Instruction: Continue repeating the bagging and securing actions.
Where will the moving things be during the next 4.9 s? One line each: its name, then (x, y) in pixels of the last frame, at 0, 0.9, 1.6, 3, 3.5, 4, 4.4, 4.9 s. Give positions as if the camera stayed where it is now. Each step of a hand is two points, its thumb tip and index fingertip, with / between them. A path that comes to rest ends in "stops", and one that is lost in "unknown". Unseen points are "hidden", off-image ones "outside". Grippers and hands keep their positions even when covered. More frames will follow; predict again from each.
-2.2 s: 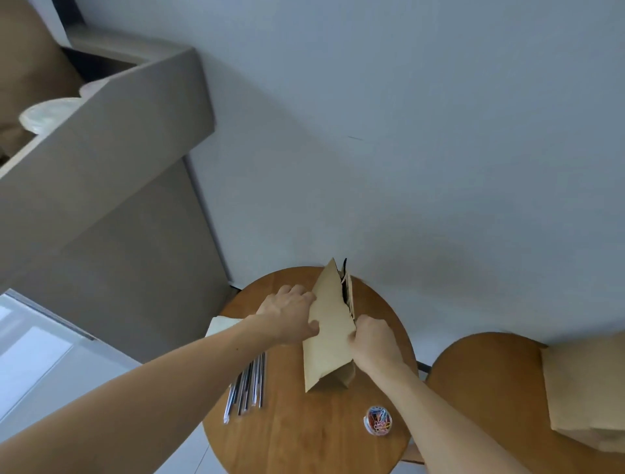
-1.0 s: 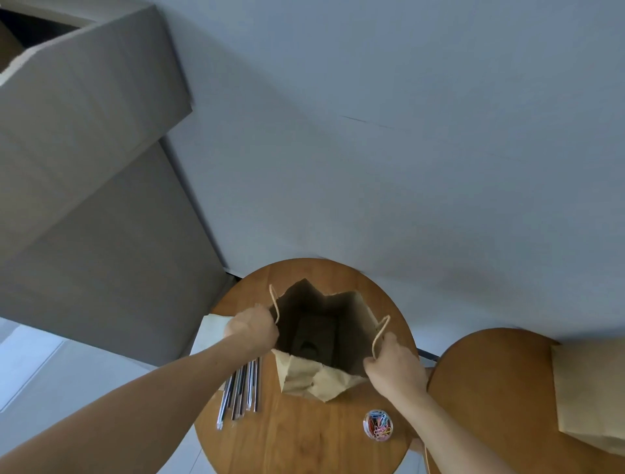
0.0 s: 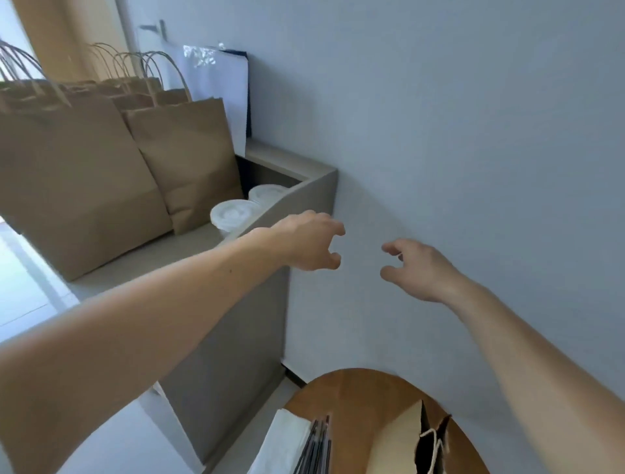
brown paper bag: (410, 445) (410, 445) (410, 445) outside outside outside outside outside
clear lidded plastic cup: (233, 218) (227, 231) (324, 167) (465, 437) (424, 470) (417, 470) (411, 470) (411, 470)
left hand: (339, 256)/(340, 239) (174, 203)/(183, 181) (271, 189)/(274, 171) (388, 448)/(386, 457) (392, 452)/(390, 459) (388, 440)/(383, 450) (408, 465)/(399, 458) (309, 398)/(304, 405)
right hand: (381, 269)/(383, 245) (230, 243)/(220, 200) (328, 167)/(335, 110) (461, 454)/(460, 388) outside/(417, 437) outside/(392, 444) (415, 456)/(409, 441) (342, 399)/(340, 413)

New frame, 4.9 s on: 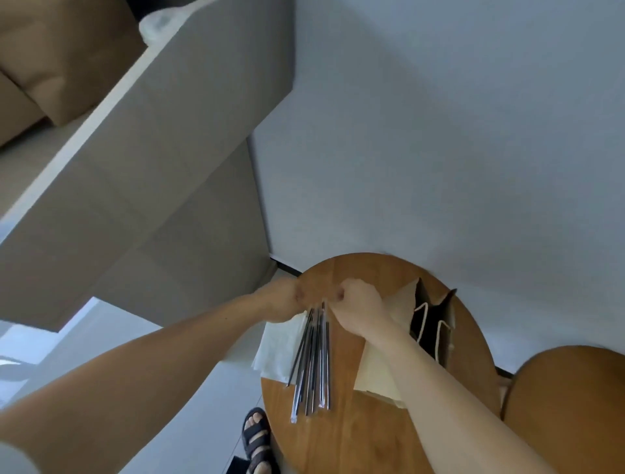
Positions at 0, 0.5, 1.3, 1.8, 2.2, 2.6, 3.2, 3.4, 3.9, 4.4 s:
white paper napkin: (280, 346) (280, 346) (282, 330) (278, 325) (279, 327) (287, 324) (336, 282) (347, 273) (432, 273) (470, 266)
wrapped black straw: hidden hidden hidden hidden (313, 364) (323, 349) (336, 297) (344, 291) (420, 283) (460, 270)
left hand: (299, 299)/(296, 306) (266, 316)/(270, 313) (279, 316)/(269, 307) (278, 312)/(277, 313) (277, 313)/(277, 315) (286, 305)/(287, 307) (345, 267)/(339, 277) (350, 252)/(351, 252) (422, 249)/(420, 250) (419, 344)/(399, 342)
right hand: (337, 296)/(335, 310) (296, 328)/(305, 339) (288, 327)/(296, 330) (310, 341)/(310, 353) (309, 352)/(316, 363) (317, 333)/(323, 336) (333, 275)/(342, 279) (355, 270)/(373, 262) (417, 267)/(423, 258) (461, 261)/(464, 262)

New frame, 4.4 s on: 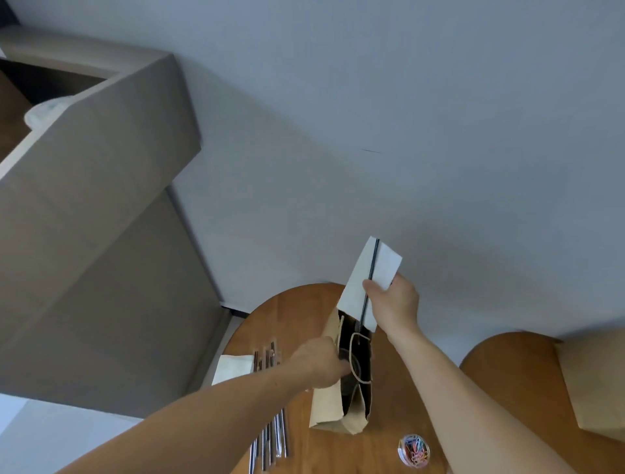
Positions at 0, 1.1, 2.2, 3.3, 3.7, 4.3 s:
brown paper bag: (344, 379) (353, 370) (342, 367) (364, 367) (367, 368) (360, 366)
white paper napkin: (369, 283) (338, 373) hidden hidden hidden hidden
wrapped black straw: (368, 288) (339, 373) hidden hidden hidden hidden
left hand: (348, 365)/(332, 367) (312, 365)/(313, 372) (352, 371)/(344, 375) (353, 335)/(355, 338) (353, 338)/(355, 345) (352, 335)/(352, 340)
right hand: (368, 280)/(370, 280) (336, 359)/(336, 359) (365, 343)/(356, 344) (424, 442)/(417, 442) (421, 452)/(418, 450) (374, 391)/(380, 390)

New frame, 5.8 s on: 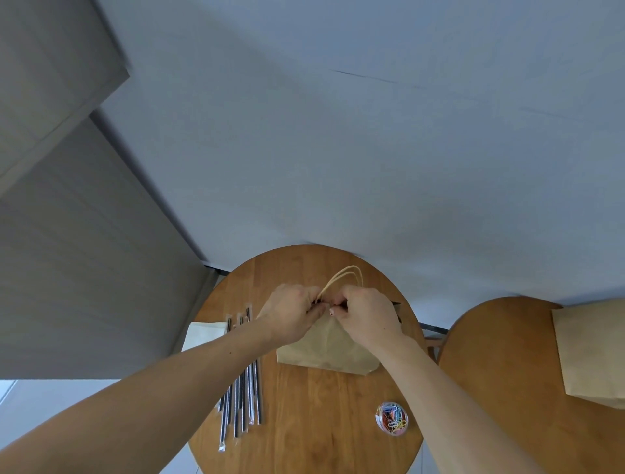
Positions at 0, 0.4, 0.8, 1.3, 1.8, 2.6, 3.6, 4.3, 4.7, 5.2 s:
brown paper bag: (330, 339) (328, 336) (329, 333) (319, 307) (230, 167) outside outside outside outside outside
red paper clip: (330, 307) (332, 317) (332, 317) (294, 301) hidden hidden outside outside hidden hidden
left hand: (323, 301)/(322, 306) (319, 314)/(321, 304) (287, 322)/(285, 331) (237, 318)/(231, 330) unknown
right hand: (330, 303)/(333, 300) (344, 312)/(345, 302) (378, 334)/(379, 319) (371, 298)/(371, 297) outside unknown

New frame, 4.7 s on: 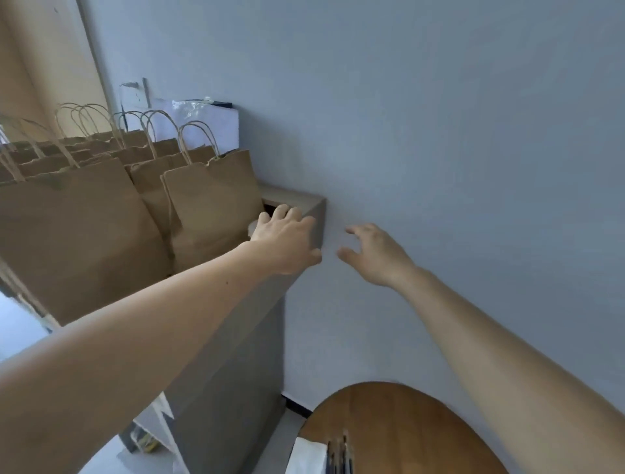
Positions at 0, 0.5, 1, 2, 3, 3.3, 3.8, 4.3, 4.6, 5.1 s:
brown paper bag: outside outside outside outside outside (486, 473) (496, 457) (525, 465) (465, 404) (465, 404)
left hand: (321, 249)/(311, 220) (574, 393)/(555, 341) outside outside (446, 470)/(423, 441) outside/(434, 468) (393, 446)/(390, 446) outside/(405, 437) (408, 402)/(393, 362) (319, 251)/(316, 222)
right hand: (338, 248)/(348, 226) (620, 425)/outside outside outside outside outside outside outside/(477, 467) (490, 447)/(470, 406) (359, 263)/(361, 239)

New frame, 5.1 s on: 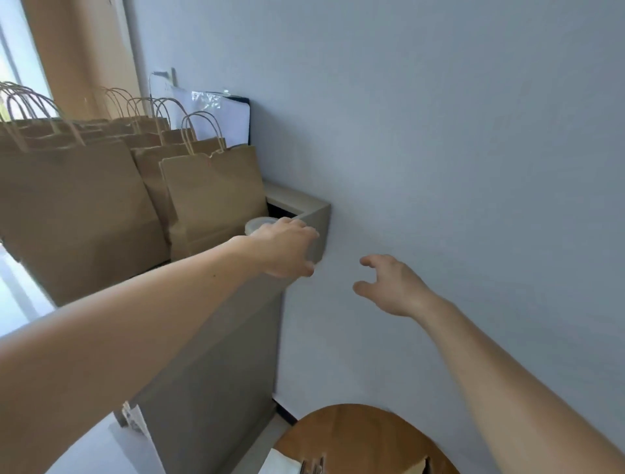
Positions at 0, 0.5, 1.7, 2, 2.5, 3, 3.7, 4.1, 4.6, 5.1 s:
brown paper bag: (419, 467) (419, 467) (419, 467) (419, 467) outside outside outside outside outside outside
clear lidded plastic cup: (259, 227) (256, 239) (423, 283) (477, 421) (456, 458) outside outside outside hidden hidden
left hand: (313, 264)/(317, 233) (225, 231)/(238, 211) (376, 303)/(380, 275) (410, 447)/(414, 404) outside outside outside outside (301, 435)/(302, 440) (254, 468)/(259, 467)
right hand: (355, 283)/(363, 257) (254, 231)/(267, 214) (416, 275)/(434, 236) (465, 416)/(475, 368) (449, 457)/(464, 414) outside outside outside (337, 448)/(332, 459) outside

